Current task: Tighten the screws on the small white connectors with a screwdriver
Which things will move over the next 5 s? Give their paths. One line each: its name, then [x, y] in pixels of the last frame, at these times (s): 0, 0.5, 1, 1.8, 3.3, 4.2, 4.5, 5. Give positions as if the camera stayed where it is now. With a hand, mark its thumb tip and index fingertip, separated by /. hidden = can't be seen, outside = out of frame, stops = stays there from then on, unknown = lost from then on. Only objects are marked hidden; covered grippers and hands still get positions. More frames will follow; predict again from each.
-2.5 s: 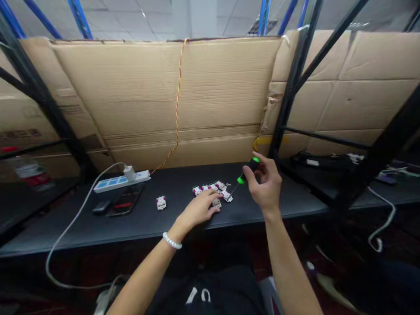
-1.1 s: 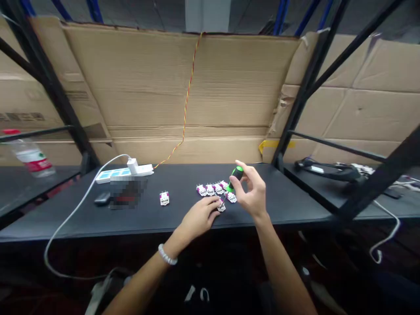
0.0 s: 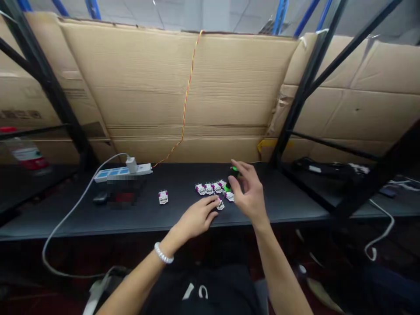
right hand: [229, 177]/[229, 162] [227, 176]/[230, 163] [231, 176]/[234, 167] [232, 175]/[232, 166] [231, 176]/[233, 163] [238, 177]/[234, 157] [238, 176]/[233, 160] [233, 178]/[233, 157]

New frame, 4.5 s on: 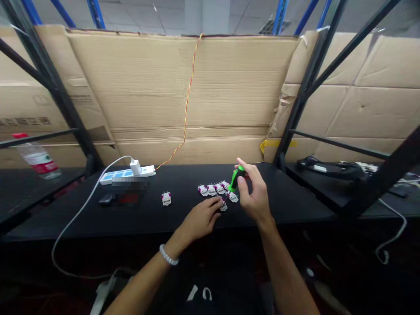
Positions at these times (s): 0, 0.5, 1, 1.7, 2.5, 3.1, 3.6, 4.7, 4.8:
green and black screwdriver: [235, 179] [234, 180] [231, 180] [239, 179] [241, 180] [245, 178] [244, 179] [260, 174] [261, 174]
left hand: [219, 214]/[226, 203] [219, 214]/[225, 203] [219, 214]/[225, 203] [219, 214]/[225, 203] [227, 221]/[230, 207] [227, 220]/[230, 207] [226, 220]/[231, 209] [228, 221]/[232, 208] [230, 220]/[233, 206]
right hand: [240, 177]/[235, 161] [235, 179]/[234, 158] [229, 180]/[231, 163] [238, 176]/[240, 161] [236, 174]/[242, 165] [241, 172]/[247, 163] [240, 172]/[246, 163] [255, 168]/[265, 159] [257, 167]/[268, 159]

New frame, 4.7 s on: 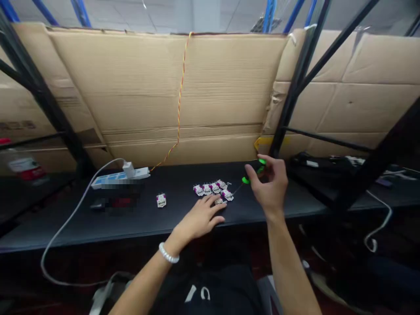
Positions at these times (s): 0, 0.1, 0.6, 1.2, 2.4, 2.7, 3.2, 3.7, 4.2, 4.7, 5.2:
green and black screwdriver: [253, 172] [254, 172] [256, 173] [256, 173] [221, 182] [221, 184] [219, 184] [221, 186] [219, 186] [213, 187] [213, 185]
small white and purple connector: [161, 200] [161, 200] [161, 200] [161, 200] [197, 214] stops
left hand: [224, 220]/[227, 207] [226, 218]/[228, 205] [226, 217]/[226, 203] [229, 220]/[231, 203] [198, 221]/[204, 209] [203, 221]/[207, 213] stops
right hand: [248, 166]/[257, 157] [250, 165]/[260, 157] [252, 165]/[262, 157] [252, 166]/[261, 157] [218, 181]/[221, 166] [217, 182]/[220, 168] [216, 182]/[219, 168] [215, 181]/[220, 168] [215, 182]/[219, 165] [218, 184]/[212, 169] [218, 182]/[213, 164]

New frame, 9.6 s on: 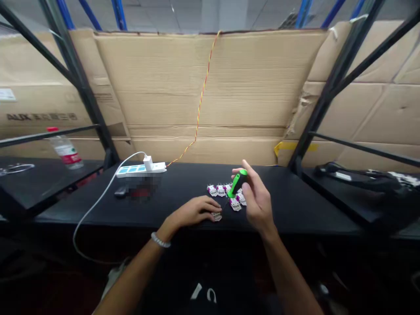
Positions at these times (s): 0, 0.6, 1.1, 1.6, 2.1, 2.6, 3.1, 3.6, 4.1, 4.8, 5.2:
green and black screwdriver: [236, 185] [235, 188] [236, 184] [236, 185] [238, 186] [237, 186] [236, 187] [237, 187] [238, 187] [239, 186] [247, 184]
right hand: [243, 183]/[241, 162] [232, 186]/[236, 167] [241, 184]/[239, 162] [234, 185]/[239, 163] [239, 184]/[241, 163] [241, 186]/[241, 162] [234, 189]/[235, 169] [239, 186]/[241, 163] [243, 187]/[240, 164] [242, 187]/[246, 162] [249, 186]/[253, 161]

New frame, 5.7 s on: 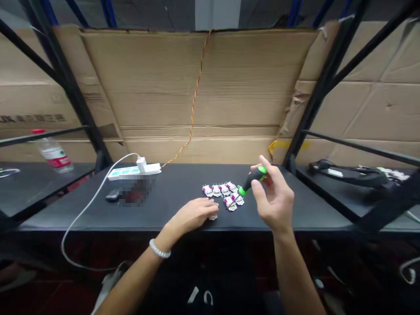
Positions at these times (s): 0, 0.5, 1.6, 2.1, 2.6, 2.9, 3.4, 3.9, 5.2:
green and black screwdriver: [250, 181] [262, 179] [235, 182] [234, 183] [232, 182] [229, 183] [229, 183] [227, 184] [231, 187]
left hand: [213, 213]/[218, 217] [222, 201]/[221, 206] [211, 211]/[220, 209] [215, 211]/[223, 210] stops
right hand: [254, 182]/[259, 157] [265, 179]/[271, 155] [233, 180]/[237, 165] [232, 181]/[237, 165] [230, 181]/[234, 165] [231, 184]/[229, 165] [234, 180]/[230, 167] [230, 182]/[228, 166] [230, 183]/[230, 169]

